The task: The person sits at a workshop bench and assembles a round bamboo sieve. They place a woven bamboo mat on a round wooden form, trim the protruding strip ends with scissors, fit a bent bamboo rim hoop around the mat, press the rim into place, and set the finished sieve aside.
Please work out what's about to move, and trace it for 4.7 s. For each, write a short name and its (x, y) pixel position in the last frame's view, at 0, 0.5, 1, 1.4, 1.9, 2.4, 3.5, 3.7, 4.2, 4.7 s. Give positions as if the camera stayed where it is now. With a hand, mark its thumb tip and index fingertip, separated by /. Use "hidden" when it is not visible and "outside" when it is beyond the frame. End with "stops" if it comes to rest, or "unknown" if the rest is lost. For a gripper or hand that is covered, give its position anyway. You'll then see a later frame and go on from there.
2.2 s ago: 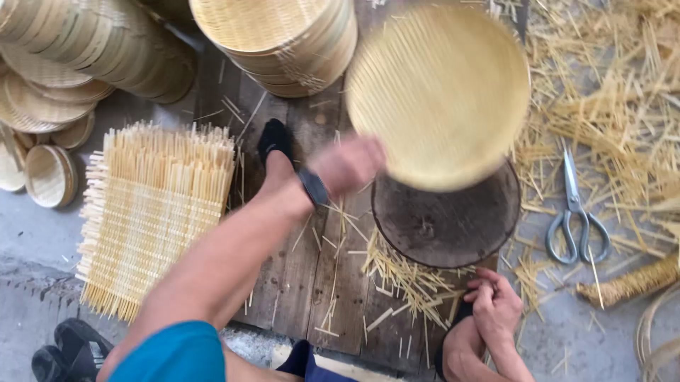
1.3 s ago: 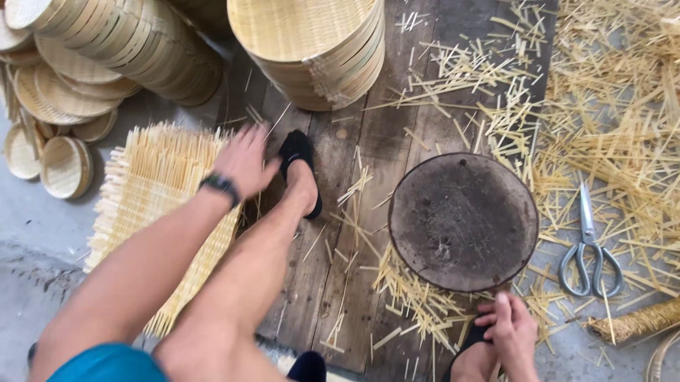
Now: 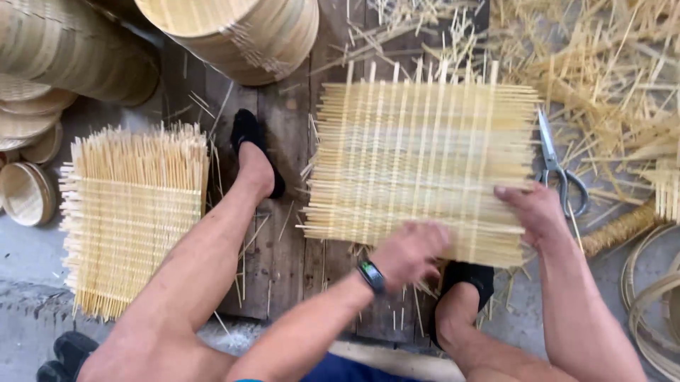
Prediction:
bamboo rim hoop: hidden hidden hidden outside outside (485, 163) (419, 170) stops
left hand: (436, 270)/(450, 236) (375, 189)/(349, 163) (381, 192)/(358, 165) (383, 196)/(353, 164) (525, 232)/(535, 205) (353, 126)/(371, 140) (347, 170)/(344, 159) (351, 172)/(346, 162) (352, 177)/(348, 169) (349, 161)/(344, 158)
right hand: (498, 190)/(497, 183) (471, 203)/(498, 177) (639, 229)/(667, 227) outside outside (637, 108)/(610, 149) (498, 167)/(504, 164) (500, 169)/(506, 167) (496, 176)/(503, 174) (468, 175)/(488, 153)

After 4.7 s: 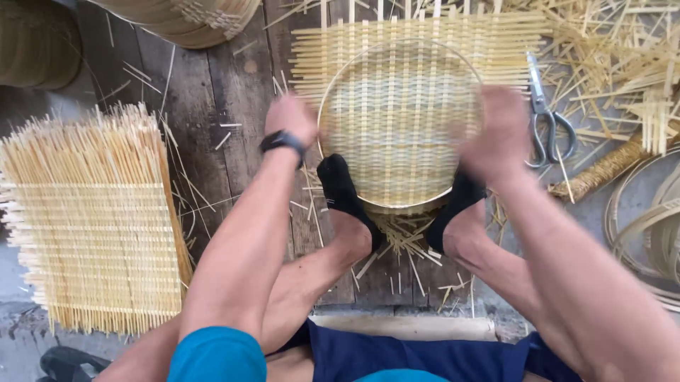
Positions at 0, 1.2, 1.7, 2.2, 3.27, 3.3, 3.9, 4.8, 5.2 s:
woven bamboo mat: (402, 119) (405, 126) (402, 121) (398, 117) (424, 132) (425, 129) (406, 128) (396, 135) (398, 138)
round dark wooden form: hidden hidden hidden hidden (418, 136) (421, 132) (402, 123) (393, 133) (395, 133)
metal scissors: (543, 111) (543, 111) (543, 111) (543, 111) (543, 111) (543, 111) (527, 116) (515, 156) (477, 134)
bamboo rim hoop: (402, 123) (403, 129) (401, 124) (398, 117) (414, 140) (417, 135) (401, 125) (393, 133) (395, 134)
left hand: (315, 119)/(309, 115) (388, 47)/(376, 56) (375, 37)/(362, 54) (307, 58)/(317, 70) (299, 94)/(336, 92) (307, 94)/(348, 93) (442, 116)/(369, 93) (427, 153)/(377, 90) (427, 152)/(377, 92)
right hand: (452, 122)/(474, 94) (470, 32)/(482, 31) (458, 46)/(456, 75) (518, 73)/(515, 72) (543, 114)/(509, 113) (549, 110)/(507, 110) (499, 160)/(537, 140) (492, 183)/(504, 180) (474, 157)/(506, 146)

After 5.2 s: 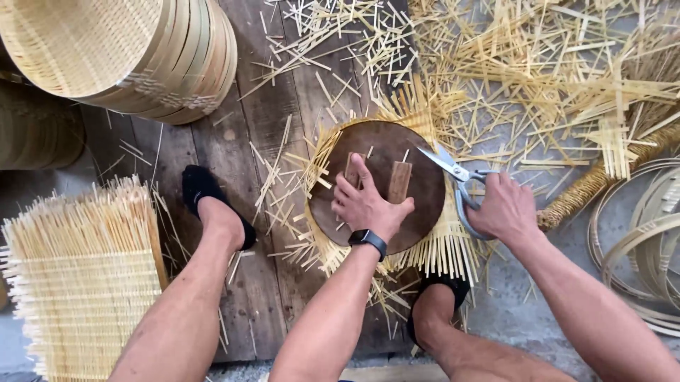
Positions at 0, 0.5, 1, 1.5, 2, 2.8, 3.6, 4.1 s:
woven bamboo mat: (379, 191) (380, 192) (379, 196) (377, 197) (367, 202) stops
round dark wooden form: (376, 187) (378, 189) (378, 191) (379, 195) (369, 199) stops
metal scissors: (462, 177) (469, 174) (471, 164) (460, 152) (484, 161) (434, 144) (441, 154) (443, 153)
left hand: (409, 202)/(351, 153) (406, 210)/(356, 151) (397, 223)/(372, 151) (385, 234)/(388, 158) (467, 205)/(432, 179) (410, 207)/(370, 196) (375, 242)/(364, 223) (411, 216)/(362, 167)
right hand: (462, 200)/(494, 186) (472, 188)/(491, 184) (485, 178)/(497, 170) (462, 166)/(492, 144) (487, 178)/(513, 165) (449, 160)/(465, 137) (450, 173)/(479, 152) (462, 160)/(470, 155)

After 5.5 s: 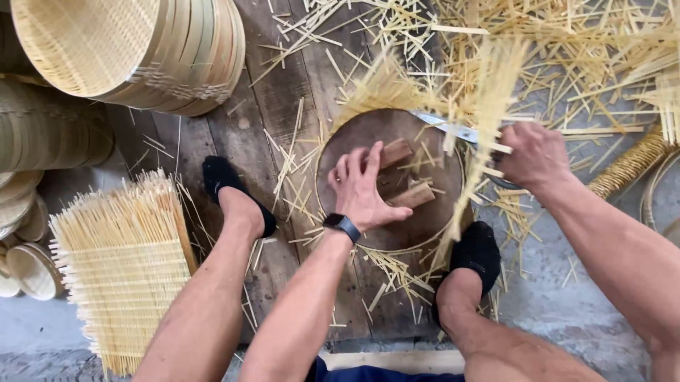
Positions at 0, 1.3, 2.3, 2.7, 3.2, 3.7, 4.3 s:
woven bamboo mat: (391, 177) (390, 181) (391, 183) (390, 184) (398, 180) (403, 188) (407, 187)
round dark wooden form: (391, 180) (390, 181) (391, 183) (390, 184) (398, 180) (403, 190) (406, 188)
metal scissors: (475, 136) (464, 129) (459, 117) (526, 133) (492, 130) (561, 111) (561, 111)
bamboo rim hoop: (391, 180) (390, 181) (391, 183) (390, 184) (398, 180) (403, 188) (406, 187)
left hand: (406, 217)/(379, 143) (406, 235)/(389, 150) (401, 220)/(421, 171) (418, 187)/(403, 160) (424, 183)/(411, 157) (430, 114)/(415, 118) (358, 119)/(352, 137)
right hand: (492, 151)/(507, 135) (488, 138)/(498, 113) (493, 128)/(497, 124) (525, 145)/(550, 141) (495, 148)/(524, 151) (469, 176)/(478, 170) (475, 190)/(490, 187)

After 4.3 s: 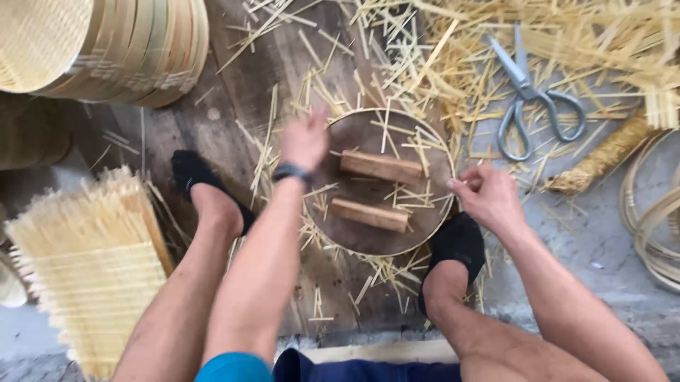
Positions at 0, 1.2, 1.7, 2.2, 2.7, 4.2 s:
woven bamboo mat: (379, 181) (377, 175) (343, 173) (346, 194) (229, 142) outside
round dark wooden form: (379, 183) (372, 183) (341, 180) (393, 189) hidden (345, 180)
bamboo rim hoop: (379, 181) (377, 175) (343, 173) (346, 194) (229, 142) outside
left hand: (325, 111)/(321, 130) (361, 231)/(361, 222) (322, 217)/(321, 210) (331, 209)/(324, 150) (170, 140)/(210, 151) (162, 107)/(174, 90)
right hand: (448, 182)/(464, 179) (437, 202)/(435, 207) (424, 190)/(453, 152) (411, 168)/(417, 151) unknown

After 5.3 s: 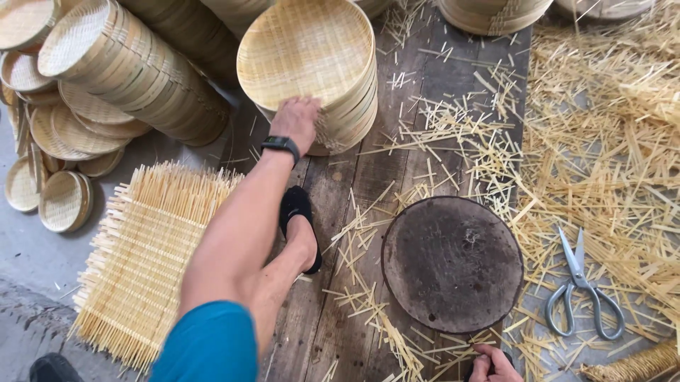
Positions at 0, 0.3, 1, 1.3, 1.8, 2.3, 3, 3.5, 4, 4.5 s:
woven bamboo mat: (305, 53) (320, 69) (320, 69) (320, 69) (320, 69) (320, 69) (320, 69) (320, 69) hidden hidden
bamboo rim hoop: (305, 53) (320, 69) (320, 69) (320, 69) (320, 69) (320, 69) (320, 69) (320, 69) hidden hidden
woven bamboo mat: (147, 260) (147, 260) (56, 245) (295, 109) (450, 255) (445, 258) (441, 265) (461, 274) stops
bamboo rim hoop: hidden hidden hidden hidden hidden hidden outside outside (535, 252) (481, 263)
left hand: (308, 120)/(315, 100) (255, 240)/(231, 208) (278, 252)/(278, 212) (368, 271)/(385, 243) (395, 268)/(398, 246) (375, 243)/(371, 235) (381, 249)/(349, 209) (435, 214)/(424, 203) (468, 265)/(477, 265) (389, 189)/(397, 207)
right hand: (486, 352)/(481, 346) (488, 351)/(483, 343) (482, 343)/(477, 334) (531, 324)/(508, 316) (508, 300)/(504, 293) (551, 314)/(555, 309) outside outside (652, 279)/(620, 253) (606, 260)/(604, 310)

